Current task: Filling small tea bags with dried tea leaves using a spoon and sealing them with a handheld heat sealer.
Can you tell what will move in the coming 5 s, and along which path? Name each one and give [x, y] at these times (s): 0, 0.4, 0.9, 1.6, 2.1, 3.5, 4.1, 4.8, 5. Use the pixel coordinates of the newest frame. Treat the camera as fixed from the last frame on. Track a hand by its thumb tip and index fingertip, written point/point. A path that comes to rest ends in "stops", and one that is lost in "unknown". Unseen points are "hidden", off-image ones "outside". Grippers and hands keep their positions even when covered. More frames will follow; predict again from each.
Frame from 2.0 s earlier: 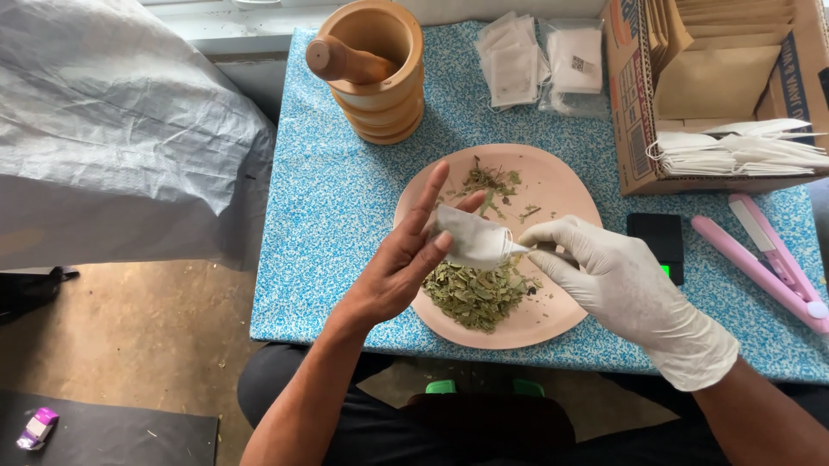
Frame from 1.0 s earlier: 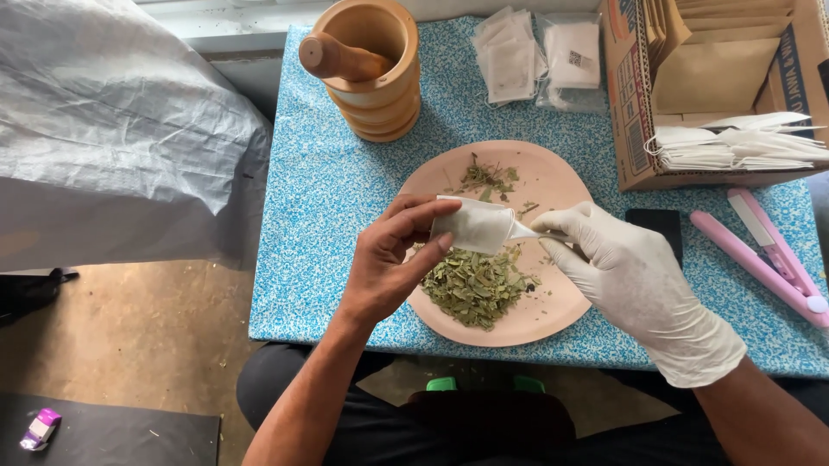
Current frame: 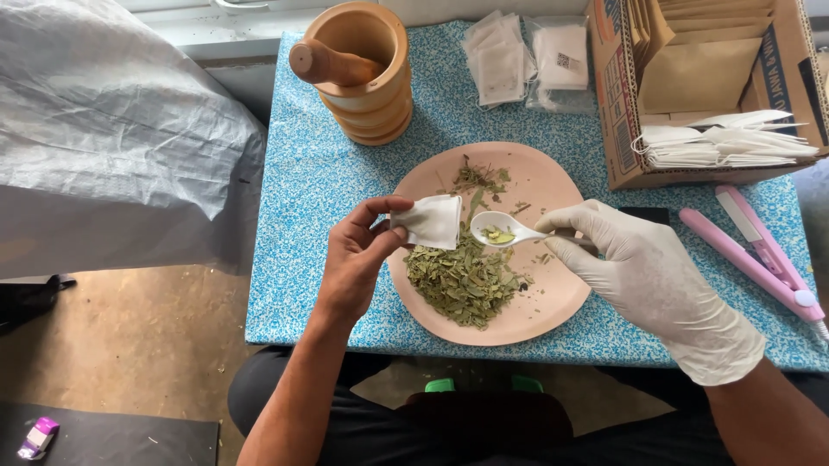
white tea bag: [429, 221] [439, 213] [556, 249] [651, 224] [663, 235] [663, 235] [666, 234] stops
white plastic spoon: [521, 233] [519, 253] [523, 258] [531, 266] stops
left hand: [404, 232]/[408, 209] [418, 235]/[418, 190] [532, 259]/[556, 201] [509, 211]/[508, 155] [381, 214]/[377, 169] [323, 210]/[325, 186] [320, 214]/[323, 190] [323, 215]/[326, 193] [334, 217]/[339, 194]
right hand: [550, 249]/[538, 235] [539, 263]/[534, 252] [545, 283]/[557, 218] [666, 237]/[674, 233] [816, 198]/[818, 198] [725, 248]/[699, 226] [702, 239]/[712, 271] [711, 236]/[691, 229] [694, 241]/[710, 273]

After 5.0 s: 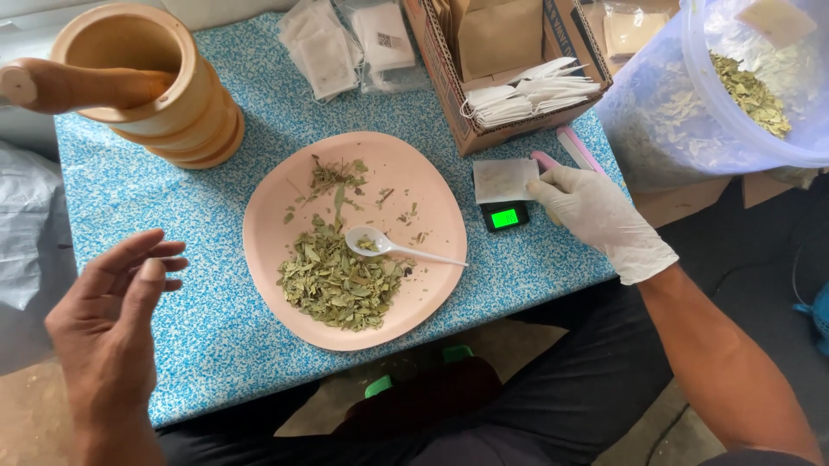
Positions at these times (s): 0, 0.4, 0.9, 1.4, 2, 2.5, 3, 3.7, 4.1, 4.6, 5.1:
white tea bag: [506, 180] [472, 223] [323, 254] [306, 242] [307, 243] [323, 257] [327, 265] [328, 247] [324, 256] [319, 264] [330, 252]
white plastic spoon: [395, 249] [395, 249] [395, 249] [397, 241] [413, 183] [397, 212] [380, 238] [381, 240] [373, 248] [372, 251] [383, 238]
left hand: [158, 262]/[158, 234] [314, 280]/[305, 228] [319, 288]/[325, 275] [292, 269]/[302, 224] [283, 272]/[285, 216] [293, 281]/[300, 224] [322, 299]/[292, 216] [285, 269]/[288, 228] [294, 266]/[295, 244] [299, 270]/[300, 243] [297, 270]/[301, 253]
right hand: [530, 183]/[549, 208] [509, 223]/[511, 239] [383, 204]/[378, 187] [416, 246]/[413, 225] [455, 191]/[428, 165] [441, 206]/[408, 194] [416, 219]/[384, 225] [405, 245]/[380, 226] [392, 261]/[371, 243] [389, 259]/[369, 242] [410, 243]/[387, 224]

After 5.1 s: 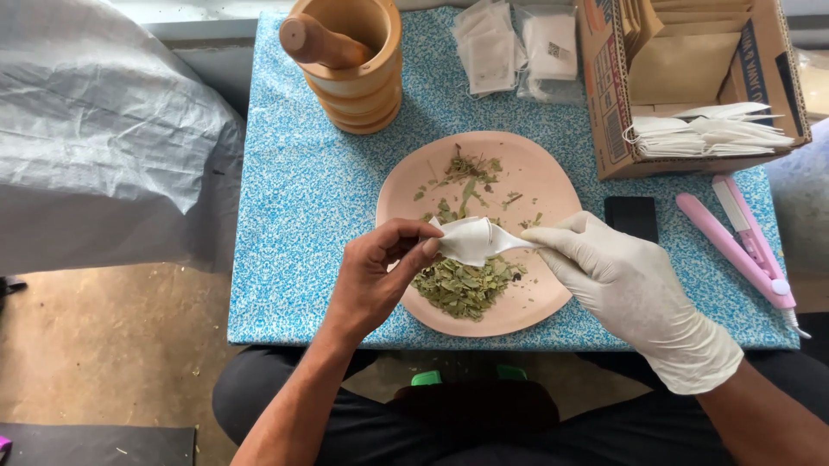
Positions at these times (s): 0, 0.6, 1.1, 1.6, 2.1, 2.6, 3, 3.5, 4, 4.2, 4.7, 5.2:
white tea bag: [462, 241] [452, 252] [442, 244] [422, 222] [522, 249] [655, 224] [646, 220] stops
white plastic spoon: [516, 242] [505, 254] [513, 248] [526, 247] [527, 254] [528, 261] stops
left hand: [437, 249]/[440, 234] [439, 255]/[439, 242] [414, 243]/[432, 232] [406, 238]/[400, 201] [513, 261]/[518, 202] [441, 214]/[440, 155] [360, 208]/[352, 163] [303, 189]/[299, 158] [299, 187]/[297, 162] [295, 185]/[292, 163] [293, 185]/[293, 165] [284, 188]/[286, 167]
right hand: [544, 254]/[527, 230] [536, 267]/[514, 244] [543, 262]/[525, 241] [553, 256]/[550, 243] [592, 285]/[616, 192] [676, 224]/[660, 207] [693, 198]/[718, 162] [715, 256]/[756, 201] [735, 233]/[765, 189] [739, 239]/[742, 234] [714, 227]/[687, 257] [694, 224]/[680, 257]

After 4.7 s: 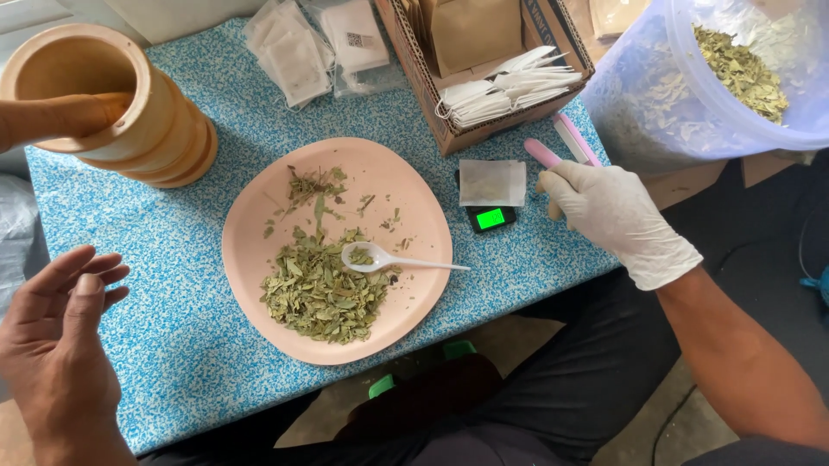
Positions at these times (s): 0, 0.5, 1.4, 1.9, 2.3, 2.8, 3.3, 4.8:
white tea bag: [492, 183] [492, 183] [492, 178] [502, 164] [497, 172] [498, 173] [500, 181] [500, 181]
left hand: [93, 276]/[87, 253] [84, 282]/[81, 257] [80, 285]/[79, 259] [88, 281]/[88, 256] [83, 284]/[80, 260] [79, 290]/[77, 264] [77, 292]/[72, 265] [133, 272]/[129, 252]
right hand: [544, 175]/[536, 208] [528, 177]/[529, 210] [528, 175]/[524, 147] [533, 152]/[547, 148] [510, 154]/[516, 149] [527, 169]/[521, 160] [543, 177]/[532, 146] [547, 169]/[537, 152]

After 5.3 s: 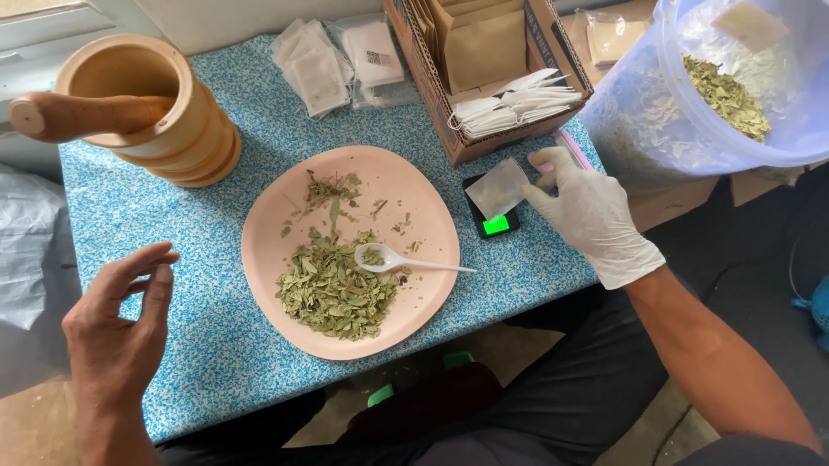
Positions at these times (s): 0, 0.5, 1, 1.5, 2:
white tea bag: [499, 188] [491, 190] [329, 299] [282, 273] [282, 250]
pink handheld heat sealer: [570, 154] [570, 154] [570, 154] [570, 154] [590, 185]
left hand: [166, 269]/[167, 245] [178, 271]/[181, 251] [341, 329]/[360, 270] [286, 281]/[286, 250] [284, 268]/[267, 242]
right hand: [526, 189]/[536, 161] [532, 186]/[513, 131] [384, 269]/[324, 234] [533, 173]/[557, 142] [581, 203]/[603, 204]

